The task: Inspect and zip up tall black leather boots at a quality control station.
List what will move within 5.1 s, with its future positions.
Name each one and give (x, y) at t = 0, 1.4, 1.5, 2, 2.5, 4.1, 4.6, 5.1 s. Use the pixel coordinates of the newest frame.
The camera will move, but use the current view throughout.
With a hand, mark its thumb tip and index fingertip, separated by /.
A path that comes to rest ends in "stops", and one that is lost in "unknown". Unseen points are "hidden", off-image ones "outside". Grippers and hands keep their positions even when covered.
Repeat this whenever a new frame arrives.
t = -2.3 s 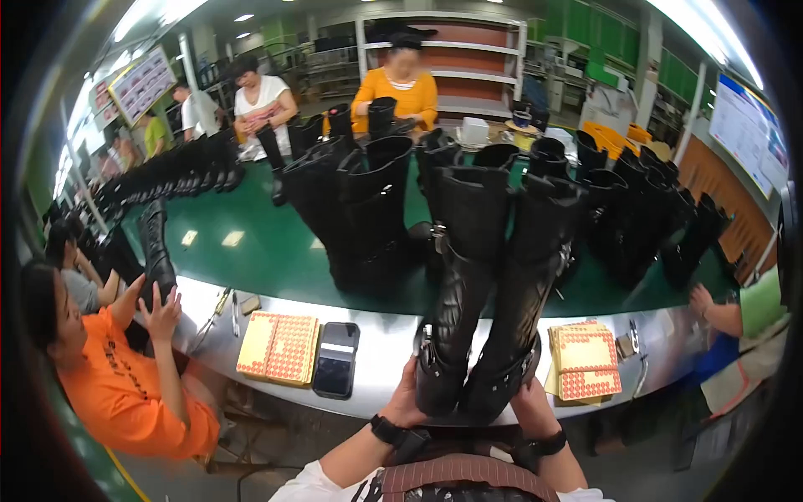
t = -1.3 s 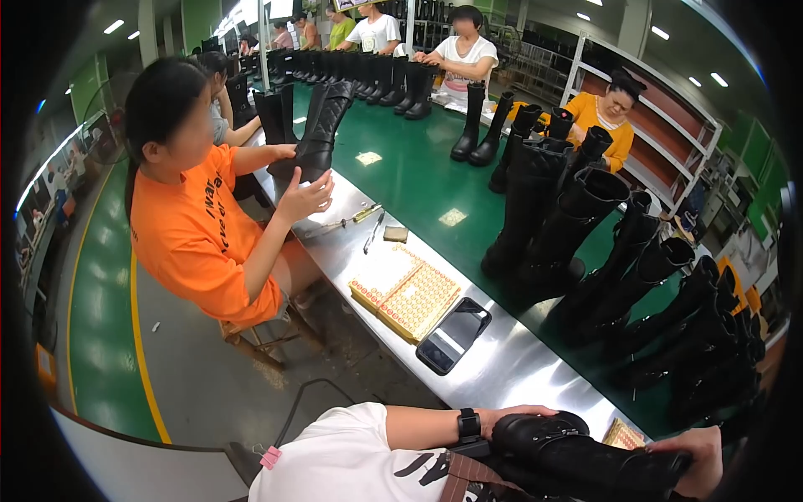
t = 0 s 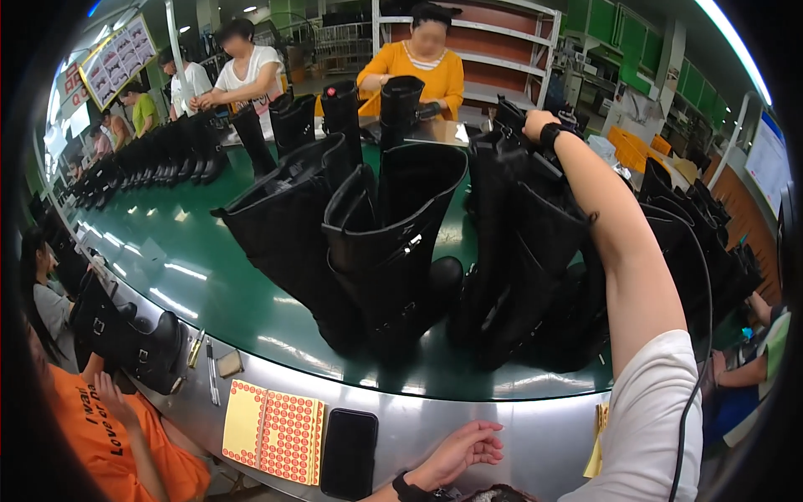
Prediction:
pair of tall black boots: (517, 128) (573, 171) (573, 171) (573, 171) (573, 171) (509, 190) (485, 177) (473, 166)
quilted tall black boot: (489, 238) (489, 238) (489, 238) (502, 289) (639, 333) hidden hidden (679, 402)
quilted tall black boot: (533, 270) (533, 270) (533, 270) (551, 305) (670, 374) hidden hidden (712, 412)
left hand: (485, 430)/(500, 430) (492, 419)/(503, 420) (491, 419)/(503, 419) (447, 390)/(458, 387) (438, 382)/(444, 396) (514, 270)/(487, 234) (501, 241)/(478, 218) (508, 227)/(496, 223)
right hand: (527, 126)/(529, 124) (512, 279)/(518, 172) (476, 268)/(494, 174) (588, 271)/(601, 248) unknown

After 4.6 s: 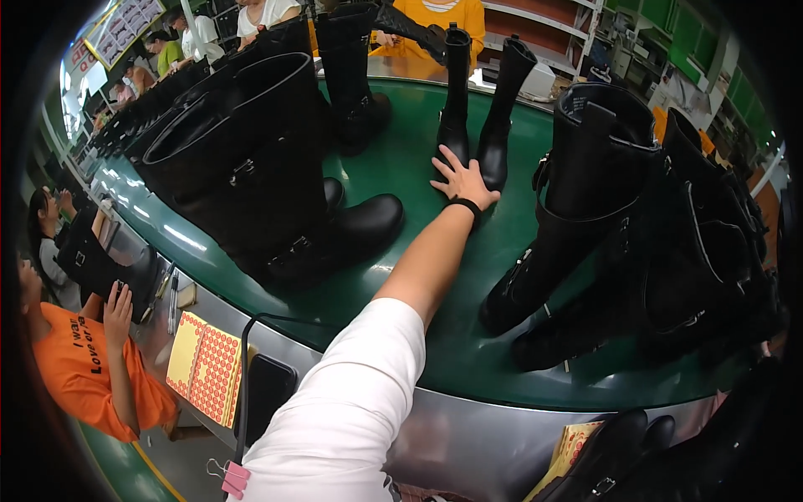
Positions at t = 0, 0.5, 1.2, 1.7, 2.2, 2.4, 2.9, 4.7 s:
pair of tall black boots: (479, 119) (443, 114) stops
quilted tall black boot: hidden (659, 458) outside (472, 463) (463, 405) (486, 409) (478, 419) outside
quilted tall black boot: hidden (688, 488) hidden (605, 487) (599, 444) (617, 439) (599, 461) (581, 477)
left hand: (495, 196)/(470, 166) (490, 176)/(479, 171) outside outside/(382, 490) outside/(408, 463) stops

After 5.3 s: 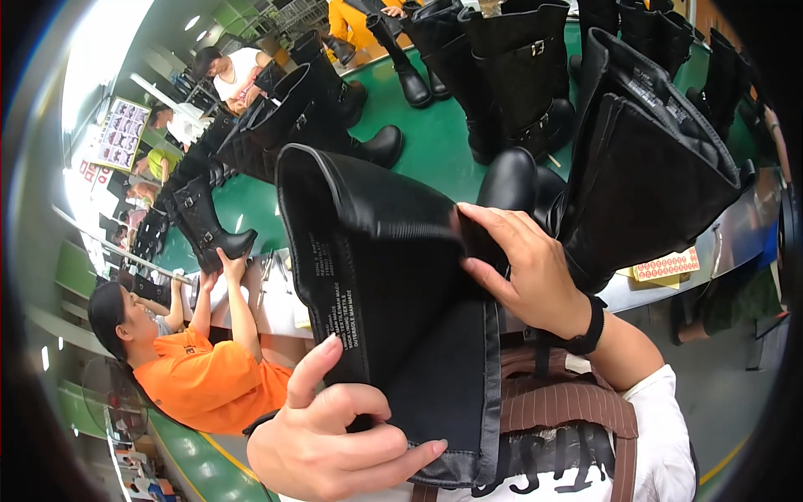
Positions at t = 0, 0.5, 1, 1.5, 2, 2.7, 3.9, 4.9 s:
quilted tall black boot: (401, 301) (424, 296) (402, 217) (389, 222) (386, 213) (398, 212) (427, 201) (427, 201)
quilted tall black boot: (634, 169) (634, 169) (634, 169) (634, 169) (634, 169) (634, 169) (628, 172) (674, 193)
left hand: (392, 447)/(440, 443) (374, 403)/(386, 395) (453, 285)/(401, 267) (471, 309)/(458, 287) (470, 308)/(458, 288) (473, 305)/(443, 273) (546, 252)/(537, 218) (598, 171)/(603, 177)
right hand: (480, 256)/(473, 208) (533, 202)/(514, 195) (516, 261)/(514, 251) (487, 286)/(497, 285) (478, 264)/(494, 291) (463, 219)/(471, 259) (702, 235)/(702, 195) (752, 206)/(761, 173)

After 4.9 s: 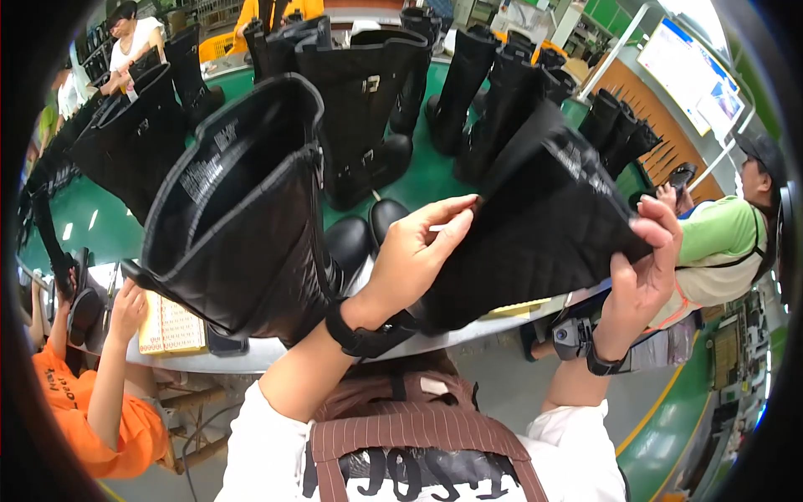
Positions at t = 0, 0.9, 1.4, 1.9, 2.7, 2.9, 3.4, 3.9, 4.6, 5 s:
quilted tall black boot: (257, 232) (257, 232) (257, 232) (257, 232) (257, 232) (257, 232) (270, 228) (258, 266) (285, 267) (308, 313)
quilted tall black boot: (527, 238) (539, 240) (536, 240) (541, 230) (529, 236) (537, 236) (506, 230) (522, 268) (521, 258) (413, 314)
left hand: (448, 214)/(452, 220) (433, 303)/(431, 312) (466, 277)/(466, 304) (517, 232)/(518, 274) (542, 205)/(548, 247) (564, 185)/(573, 226) (329, 372)/(308, 353) (343, 330)/(337, 297) (355, 324)/(351, 289) (395, 328)/(377, 293)
right hand: (616, 254)/(633, 227) (457, 325)/(475, 303) (450, 324)/(467, 301) (447, 325)/(467, 286) (576, 218)/(550, 125) (562, 260)/(570, 132) (440, 344)/(457, 291) (458, 320)/(453, 295) (463, 324)/(451, 299) (429, 307)/(445, 253)

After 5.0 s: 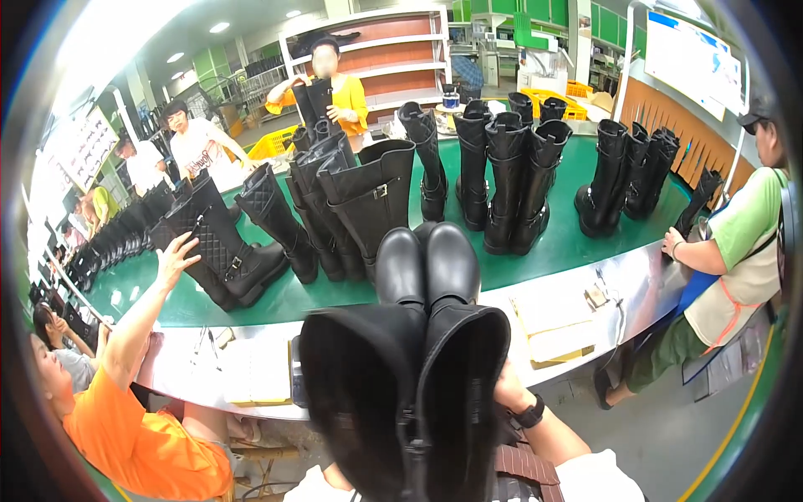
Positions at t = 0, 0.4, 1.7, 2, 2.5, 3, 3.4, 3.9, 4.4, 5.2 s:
quilted tall black boot: (370, 370) (541, 341) (389, 265) (383, 256) (382, 243) (508, 308) (504, 395) (469, 123) (349, 59) (339, 129)
quilted tall black boot: (462, 370) (599, 279) (491, 240) (481, 238) (476, 232) (615, 277) (583, 344) (521, 180) (383, 75) (374, 138)
left hand: (443, 381)/(428, 354) (454, 392)/(424, 332) (365, 360)/(392, 341) (368, 363)/(390, 346) (370, 362)/(397, 347) (394, 353)/(427, 349) (418, 359)/(444, 360) (379, 318)/(408, 317) (384, 333)/(401, 332) (389, 344)/(399, 342)
right hand: (473, 363)/(485, 317) (494, 317)/(473, 309) (528, 330)/(503, 320) (521, 334)/(495, 326) (516, 339)/(490, 331) (573, 313)/(578, 281) (588, 354)/(538, 339) (595, 16)/(587, 8) (416, 22)/(431, 33) (355, 107)/(359, 102)

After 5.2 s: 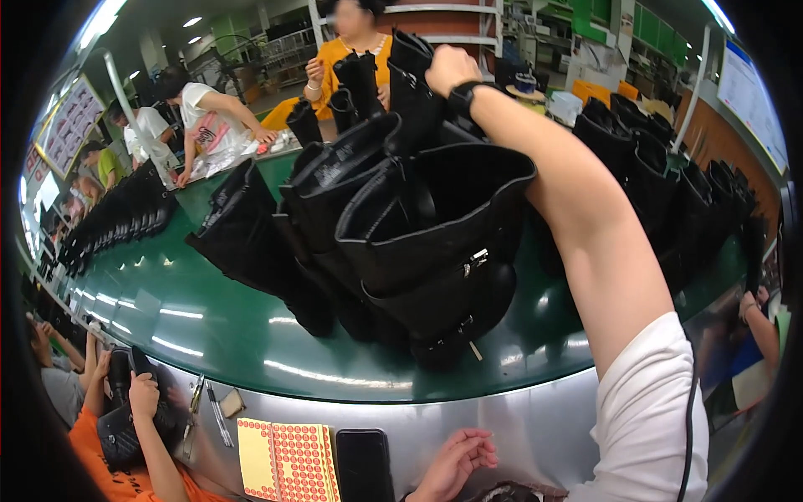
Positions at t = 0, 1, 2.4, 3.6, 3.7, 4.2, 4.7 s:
quilted tall black boot: (412, 100) (491, 175) stops
quilted tall black boot: (445, 119) (527, 192) stops
left hand: (474, 439)/(486, 434) (455, 427)/(472, 425) (417, 295)/(373, 277) (397, 322)/(343, 311) (393, 332)/(327, 320) (476, 407)/(467, 392) (445, 397)/(449, 392)
right hand: (436, 70)/(439, 65) (563, 346)/(554, 339) (534, 423)/(529, 416) (535, 426)/(529, 419) (537, 431)/(530, 424) unknown

